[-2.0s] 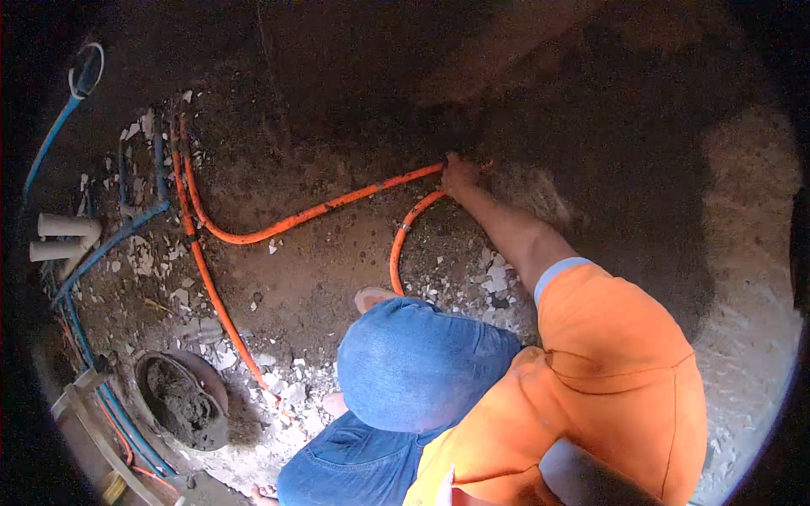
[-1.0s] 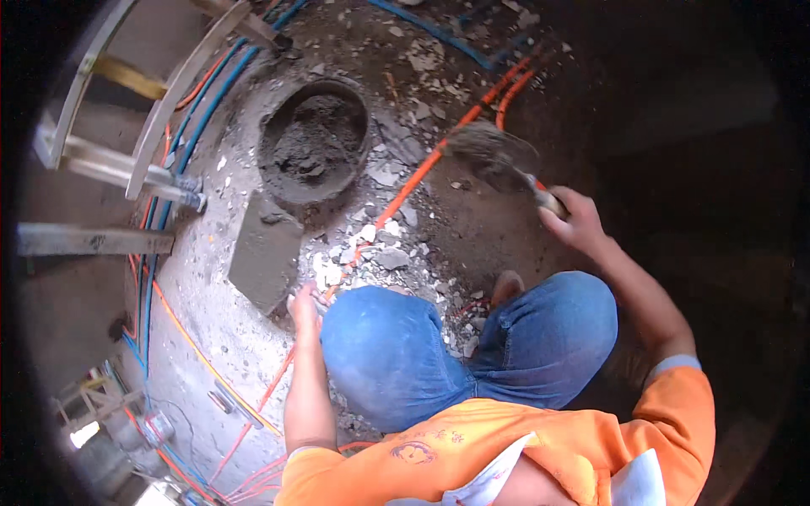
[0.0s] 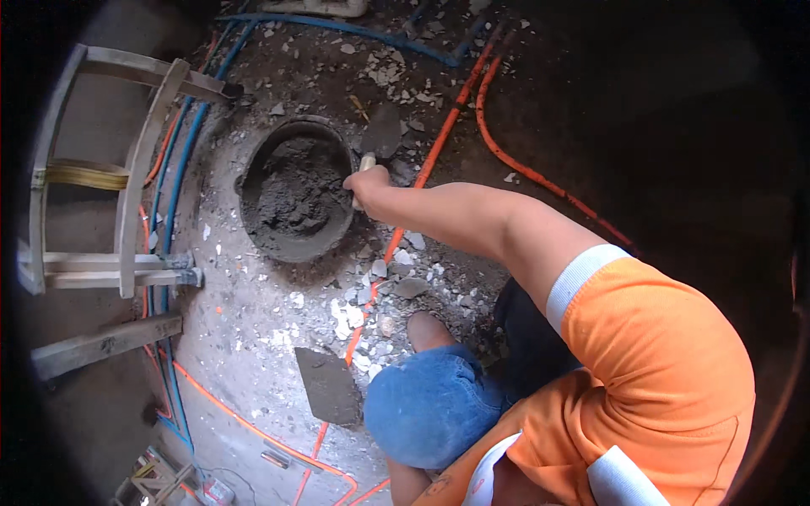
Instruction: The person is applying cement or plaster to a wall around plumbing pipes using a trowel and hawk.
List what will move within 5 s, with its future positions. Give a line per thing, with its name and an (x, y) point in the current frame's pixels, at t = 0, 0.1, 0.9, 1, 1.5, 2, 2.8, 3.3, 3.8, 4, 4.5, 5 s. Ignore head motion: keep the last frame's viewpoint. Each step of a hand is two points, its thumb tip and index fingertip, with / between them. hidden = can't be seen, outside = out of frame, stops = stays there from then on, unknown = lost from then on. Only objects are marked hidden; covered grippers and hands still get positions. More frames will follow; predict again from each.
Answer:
pointed trowel with wooden handle: (381, 135) (381, 129) (546, 72) (555, 70) hidden hidden (478, 151) (473, 141) (462, 177) (465, 143) (466, 175) (446, 156)
rectangular plastering hawk: (329, 387) (329, 383) (315, 354) (312, 325) (422, 217) (425, 216) (421, 220) (424, 222) (418, 228) (419, 224) (423, 225) (412, 240)
black mortar bucket: (297, 191) (301, 185) (464, 129) (476, 134) stops
left hand: (359, 379)/(361, 379) (358, 384)/(359, 383) (362, 368)/(360, 369) (360, 357)/(357, 359) (410, 285)/(398, 274) (411, 280)/(402, 272) (404, 284)/(395, 273) (404, 287)/(393, 278) (403, 289)/(394, 279) (403, 284)/(392, 275) (404, 290)/(393, 278) (399, 305)/(388, 291)
right hand: (345, 183)/(360, 181) (343, 168)/(356, 166) (533, 103)/(532, 105) (549, 113)/(552, 114) (492, 95)/(492, 92) (511, 104)/(507, 101) (488, 150)/(504, 150) (517, 149)/(523, 148) (502, 163)/(504, 161) (511, 158)/(512, 154) (500, 189)/(512, 192) (478, 176)/(493, 195)

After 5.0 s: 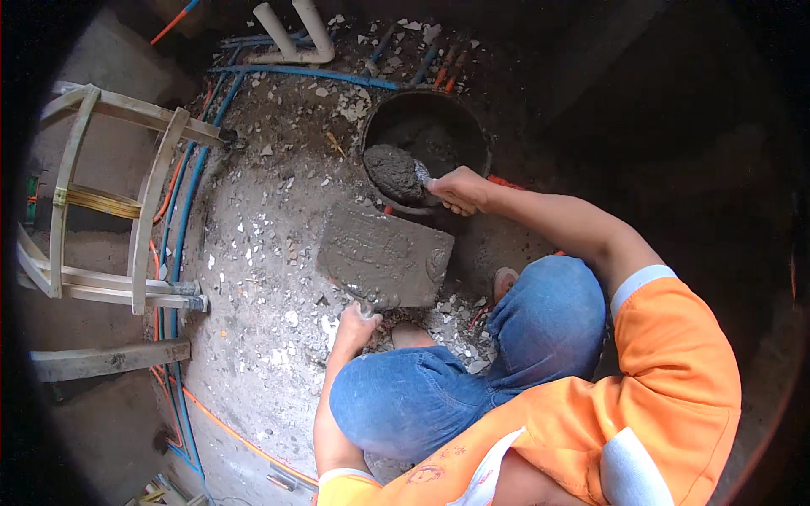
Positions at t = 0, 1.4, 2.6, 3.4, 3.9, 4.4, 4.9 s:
pointed trowel with wooden handle: (399, 173) (543, 83) (713, 29) hidden hidden hidden (733, 83)
rectangular plastering hawk: (385, 256) (517, 119) (582, 118) (573, 111) (587, 118) (585, 124) (576, 121)
left hand: (378, 316)/(367, 305) (516, 195)/(505, 188) (566, 198)/(558, 196) (560, 191)/(552, 191) (565, 197)/(556, 193) (563, 199)/(555, 197) (557, 195)/(548, 193)
right hand: (429, 186)/(446, 202) (597, 163)/(609, 145) (743, 79)/(747, 91) unknown

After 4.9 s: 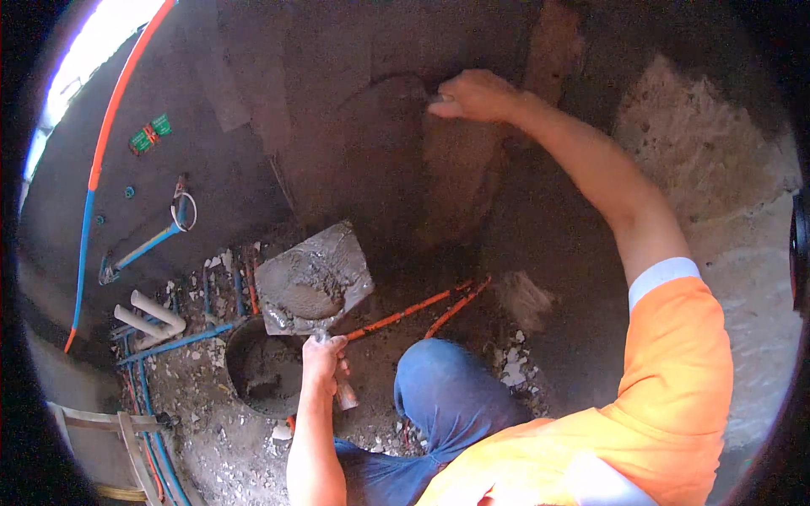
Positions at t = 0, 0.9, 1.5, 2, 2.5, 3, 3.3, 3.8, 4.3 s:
pointed trowel with wooden handle: (386, 104) (377, 1) (312, 206) (315, 261) (329, 246) (327, 166) (315, 120) (312, 100) outside
rectangular plastering hawk: (314, 281) (316, 277) (319, 275) (318, 270) (318, 261) (331, 282) (312, 281) (307, 278) (314, 275)
left hand: (343, 338)/(337, 342) (344, 337)/(337, 340) (350, 330)/(345, 335) (352, 328)/(345, 324) (349, 324)/(341, 324) (360, 336)/(356, 339) (348, 332)/(344, 336) stops
right hand: (435, 113)/(454, 103) (449, 0)/outside (369, 228)/(392, 218) (374, 276)/(382, 261) (383, 257)/(398, 239) (368, 169)/(384, 156) (365, 122)/(384, 109) (367, 111)/(390, 100) outside

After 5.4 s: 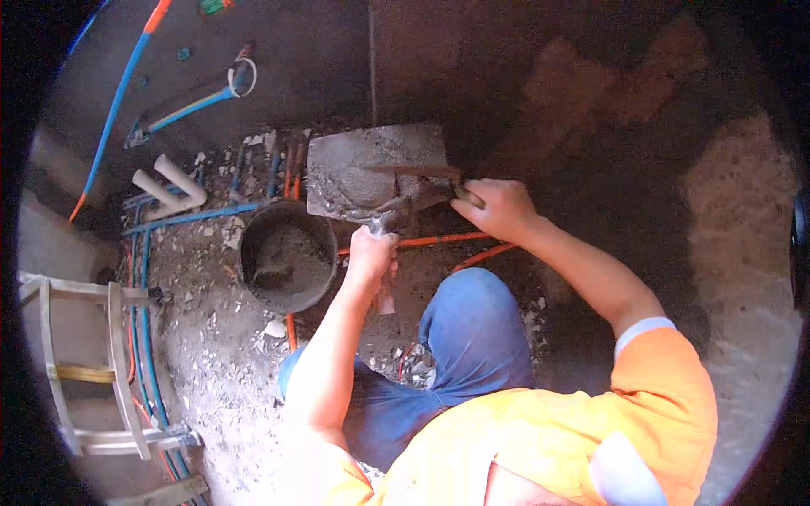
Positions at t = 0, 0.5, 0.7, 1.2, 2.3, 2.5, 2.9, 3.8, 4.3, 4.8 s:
pointed trowel with wooden handle: (411, 175) (411, 138) (434, 163) (479, 84) (550, 37) outside outside (393, 137) (443, 147) (419, 75)
rectangular plastering hawk: (377, 171) (398, 177) (408, 163) (385, 182) (362, 172) (366, 170) (365, 173) (387, 167) (403, 199) (353, 210)
left hand: (395, 239)/(390, 242) (411, 245)/(402, 241) (411, 240)/(400, 234) (400, 248)/(394, 247) (381, 238)/(373, 239) (385, 236)/(377, 238) (381, 242)/(374, 245) (392, 242)/(384, 231) (355, 251)/(352, 239) (353, 272)/(347, 272)
right hand: (457, 202)/(474, 199) (447, 188)/(460, 182) (487, 192)/(499, 178) (523, 109)/(533, 98) (590, 71)/(597, 66) (626, 23)/(633, 22) (595, 20)/(607, 17) (438, 173)/(450, 163) (483, 169)/(494, 163) (465, 91)/(472, 82)

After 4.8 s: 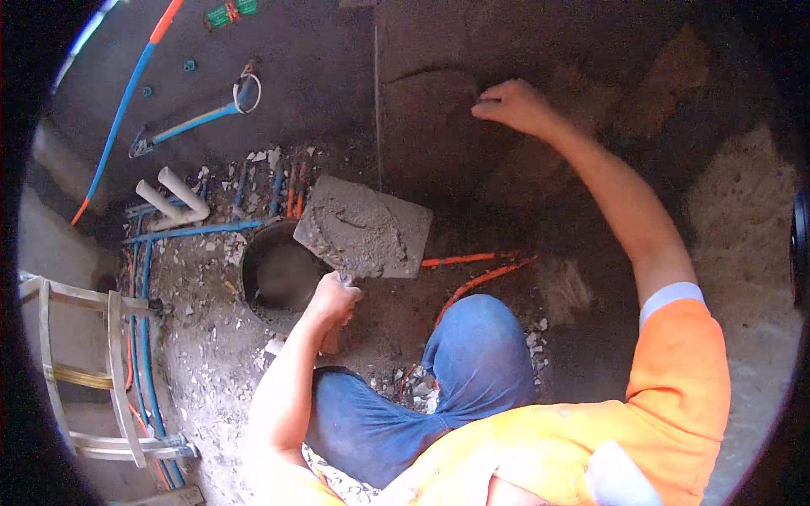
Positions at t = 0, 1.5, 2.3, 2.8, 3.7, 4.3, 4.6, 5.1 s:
pointed trowel with wooden handle: (433, 94) (526, 63) outside (380, 192) (310, 270) (312, 307) (295, 301) (292, 280)
rectangular plastering hawk: (363, 229) (362, 223) (367, 221) (338, 231) (330, 350) (332, 350) (329, 356) (291, 289)
left hand: (361, 292)/(355, 292) (364, 289)/(358, 288) (365, 291)/(358, 288) (357, 285)/(351, 287) (350, 395)/(344, 395) (350, 395)/(342, 396) (350, 398)/(341, 397) (327, 328)/(325, 333)
right hand: (479, 111)/(485, 102) (552, 91)/(562, 77) (598, 32)/(602, 29) (421, 217)/(428, 216) (341, 277)/(345, 272) (327, 307)/(341, 308) (315, 297)/(330, 302) (328, 278)/(331, 267)

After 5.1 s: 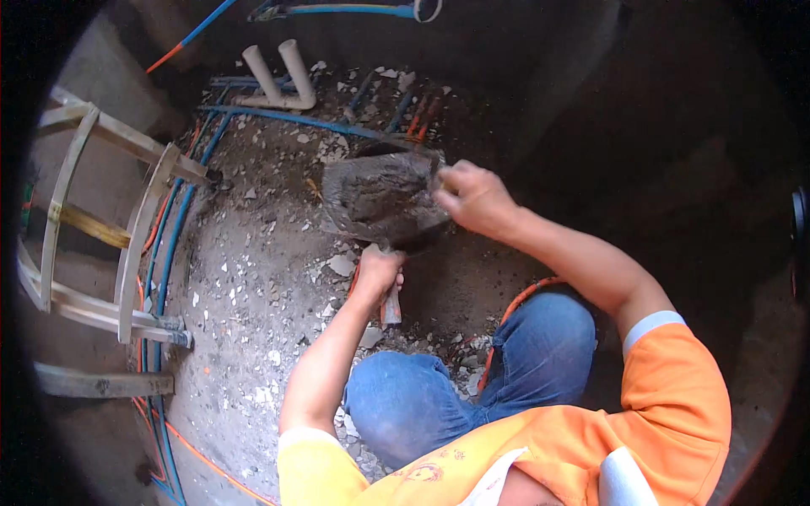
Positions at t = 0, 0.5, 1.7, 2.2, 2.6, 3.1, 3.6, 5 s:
pointed trowel with wooden handle: (399, 183) (495, 73) (645, 244) (724, 190) (750, 122) (739, 137) (713, 168) (552, 156)
rectangular plastering hawk: (383, 197) (403, 148) (481, 181) (430, 154) (441, 162) (437, 161) (437, 163) (500, 130)
left hand: (406, 255)/(401, 258) (423, 217)/(415, 222) (463, 285)/(454, 274) (414, 230)/(407, 231) (418, 242)/(411, 239) (415, 237)/(410, 238) (419, 238)/(411, 241) (474, 234)/(461, 219)
right hand: (443, 196)/(448, 188) (525, 139)/(516, 132) (614, 304)/(607, 344) (688, 178)/(679, 191) (712, 97)/(703, 105) (696, 128)/(689, 138) (668, 145)/(662, 151) (542, 217)/(544, 239)

